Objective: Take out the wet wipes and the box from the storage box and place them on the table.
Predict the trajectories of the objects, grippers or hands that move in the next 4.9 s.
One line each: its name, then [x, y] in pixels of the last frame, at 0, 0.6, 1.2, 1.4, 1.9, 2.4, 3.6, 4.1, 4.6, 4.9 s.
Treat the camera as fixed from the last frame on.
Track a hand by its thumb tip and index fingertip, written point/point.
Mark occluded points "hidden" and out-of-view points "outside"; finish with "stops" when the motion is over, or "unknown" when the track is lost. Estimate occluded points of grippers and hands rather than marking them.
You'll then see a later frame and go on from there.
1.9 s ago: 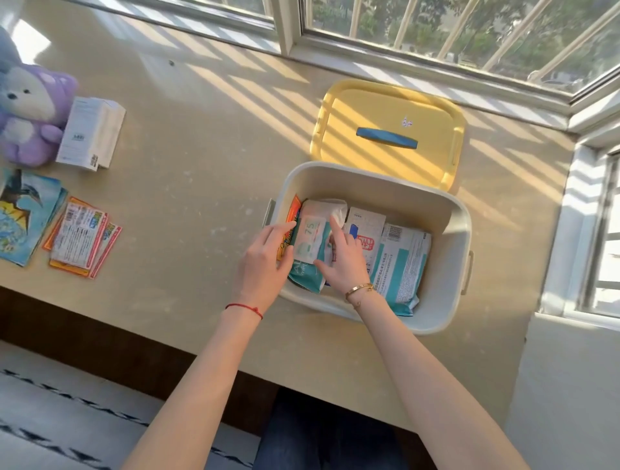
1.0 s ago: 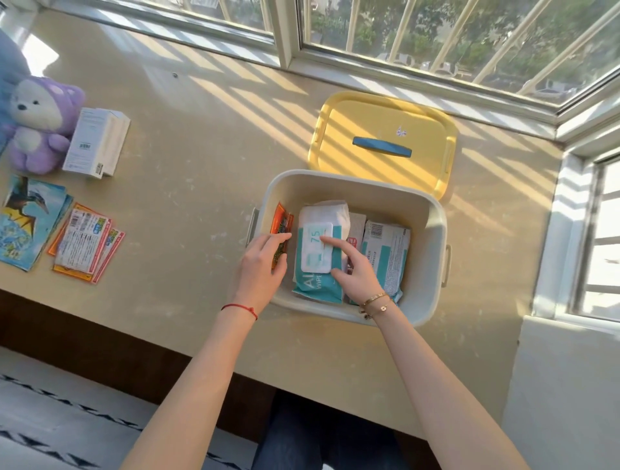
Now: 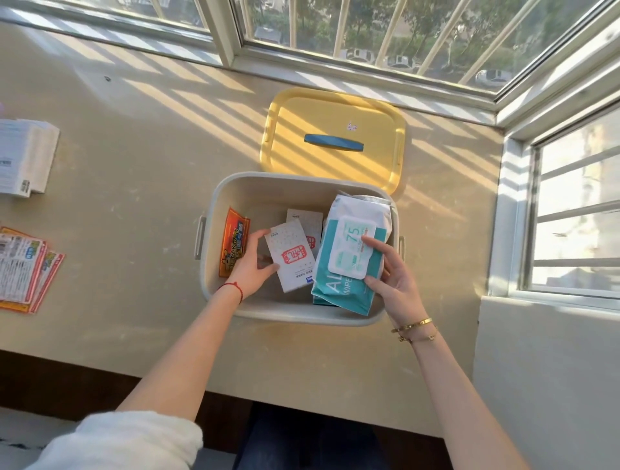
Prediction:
teal and white wet wipes pack: [352, 254] [361, 280] [200, 462] outside outside outside [94, 159] stops
white and blue box with red logo: [293, 255] [258, 289] outside hidden outside outside outside [28, 232] [78, 285] [79, 285]
left hand: [276, 265]/[268, 231] [231, 272]/[260, 246] outside outside outside outside outside [2, 235]/[12, 210] [47, 289]/[65, 264] [4, 282]/[25, 259]
right hand: [361, 277]/[364, 244] [378, 311]/[380, 267] outside/[210, 450] outside outside outside [94, 172]/[94, 151] [83, 217]/[94, 197] [96, 296]/[110, 279] [80, 303]/[92, 286]

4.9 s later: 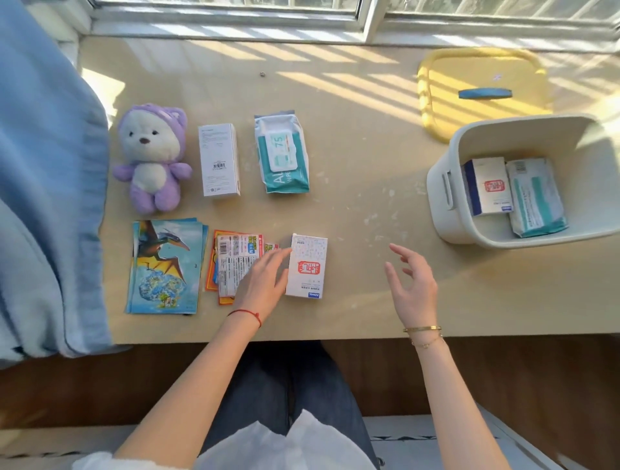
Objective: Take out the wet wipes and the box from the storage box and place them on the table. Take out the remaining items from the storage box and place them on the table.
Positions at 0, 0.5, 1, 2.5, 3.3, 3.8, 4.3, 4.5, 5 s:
teal and white wet wipes pack: [536, 198] [536, 198] [536, 198] [536, 198] [536, 198] [536, 197] [563, 187] [615, 184] outside
white and blue box with red logo: [489, 186] [489, 186] [489, 186] [489, 186] [489, 186] [489, 186] [506, 174] [545, 174] outside
left hand: [286, 268]/[289, 246] [216, 289]/[223, 258] [276, 390]/[292, 349] outside [497, 196]/[489, 170] [489, 204]/[488, 164] [511, 193]/[506, 151] [547, 198]/[551, 146] outside
right hand: [388, 264]/[391, 247] [433, 317]/[444, 293] outside outside [530, 199]/[539, 168] [526, 201]/[535, 166] [561, 187]/[567, 156] [615, 184]/outside outside

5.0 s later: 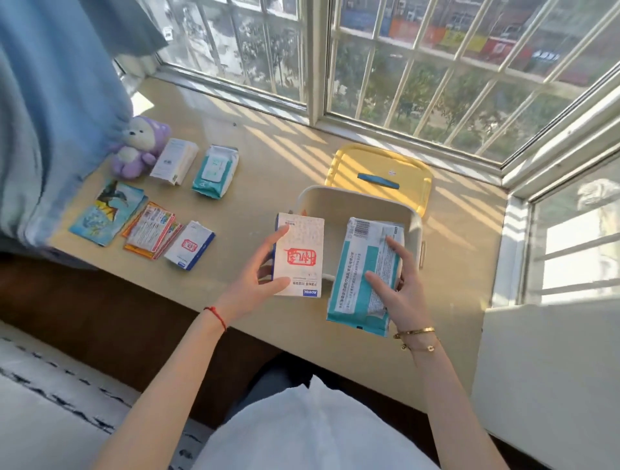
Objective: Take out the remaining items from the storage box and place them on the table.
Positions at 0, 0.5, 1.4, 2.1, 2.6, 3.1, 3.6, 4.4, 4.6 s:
teal and white wet wipes pack: [365, 276] [245, 293] [181, 206] [208, 161] [211, 166] stops
white and blue box with red logo: [299, 256] [156, 287] [132, 230] [190, 236] stops
left hand: [291, 280]/[287, 230] [145, 315]/[128, 261] [108, 244]/[121, 207] [173, 240]/[183, 209] [168, 225]/[177, 208] [111, 163]/[119, 149] [83, 176]/[93, 157] [191, 318]/[201, 292] [201, 313]/[210, 287]
right hand: [367, 274]/[385, 243] [244, 293]/[260, 254] [177, 203]/[200, 183] [206, 161]/[220, 147] [209, 169]/[224, 150] [204, 199]/[213, 185] [189, 267]/[207, 248] [352, 429]/[375, 405] [362, 399]/[381, 374]

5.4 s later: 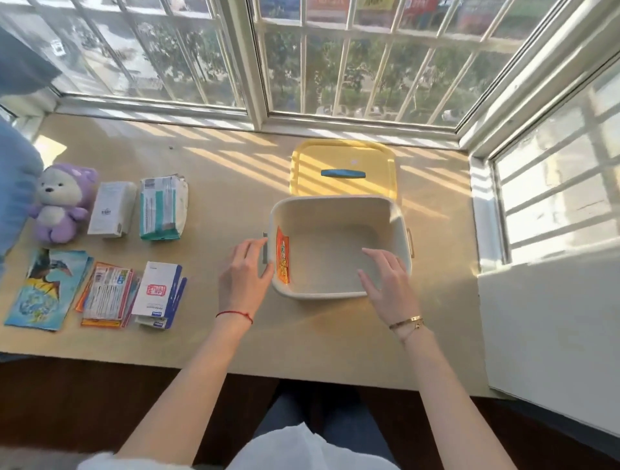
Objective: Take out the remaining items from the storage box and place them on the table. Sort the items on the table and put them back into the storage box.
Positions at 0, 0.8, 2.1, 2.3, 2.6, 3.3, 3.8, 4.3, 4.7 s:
orange heat patch packet: [283, 256] [283, 239] [279, 246] [279, 249] [295, 241] [307, 271] [169, 382] outside outside
left hand: [270, 264]/[264, 243] [298, 258]/[287, 236] [280, 256]/[275, 254] [275, 264]/[271, 244] [288, 250]/[280, 220] [298, 290]/[269, 254] [151, 422]/[123, 391] outside outside
right hand: [362, 273]/[365, 253] [364, 242]/[364, 228] [364, 251]/[364, 237] [364, 252]/[364, 237] [370, 252]/[371, 235] [392, 279]/[392, 256] [313, 330]/[304, 306] [106, 390]/[100, 363] [80, 358]/[81, 333]

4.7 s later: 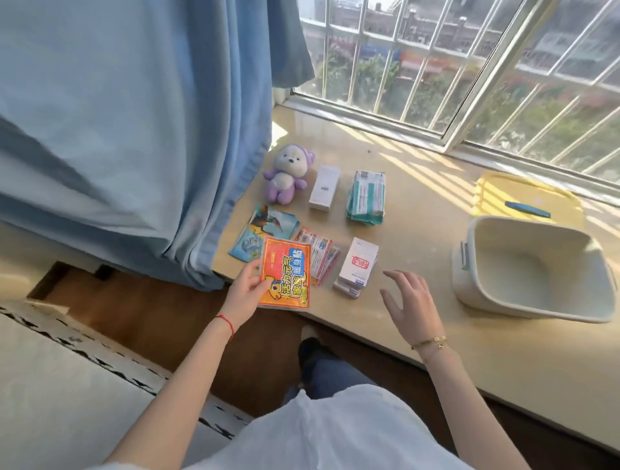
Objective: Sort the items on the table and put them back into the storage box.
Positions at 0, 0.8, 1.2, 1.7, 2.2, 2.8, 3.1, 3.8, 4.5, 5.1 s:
orange heat patch packet: [286, 274] [310, 250] [308, 247] [307, 249] [307, 249] [307, 249] [308, 247] [309, 250] [310, 255] [314, 254]
stack of orange and red heat patch packets: [320, 254] [320, 254] [320, 254] [320, 254] [320, 254] [320, 254] [320, 254] [324, 262] stops
left hand: [270, 281]/[267, 260] [298, 249]/[299, 235] [296, 247]/[294, 233] [261, 204]/[265, 191] [254, 224]/[259, 211] [295, 242]/[291, 232] [299, 248]/[293, 237] [306, 263]/[293, 242] [309, 266]/[289, 242] [312, 266]/[300, 243]
right hand: [383, 293]/[386, 274] [372, 245]/[377, 234] [369, 248]/[376, 238] [371, 245]/[378, 231] [363, 271]/[373, 259] [354, 262]/[377, 262] [350, 265]/[365, 272] [349, 263]/[370, 263] stops

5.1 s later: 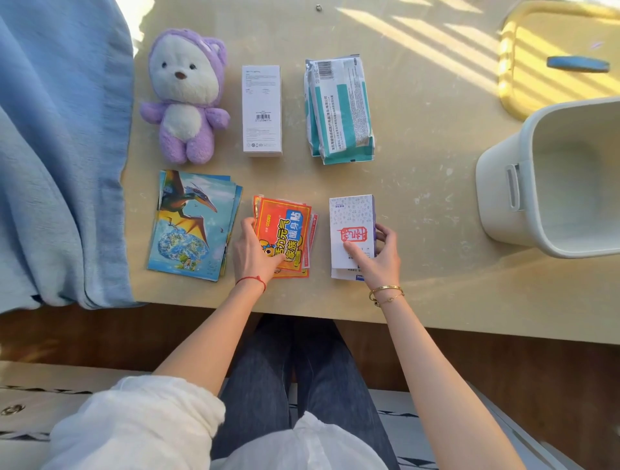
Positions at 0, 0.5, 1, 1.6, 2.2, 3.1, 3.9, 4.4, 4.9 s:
white and blue box with red logo: [346, 272] [345, 273] [347, 275] [370, 292] outside outside outside outside [584, 178]
white and blue box with red logo: [353, 233] [352, 233] [353, 235] [403, 245] outside outside outside outside [606, 165]
orange heat patch packet: [283, 234] [290, 233] [293, 234] [280, 223] [460, 344] outside outside [564, 177] [547, 177]
stack of orange and red heat patch packets: [304, 250] [302, 258] [302, 267] [296, 272] [408, 374] outside [600, 223] [543, 217] [534, 213]
left hand: [286, 252]/[255, 222] [287, 251]/[261, 220] [295, 254]/[264, 210] [282, 252]/[273, 196] [439, 393]/[469, 295] outside outside [568, 200]/[557, 161] [554, 202]/[542, 163]
right hand: [345, 243]/[375, 226] [345, 242]/[375, 225] [346, 244]/[376, 220] [396, 254]/[440, 209] outside outside outside outside [601, 170]/[614, 136]

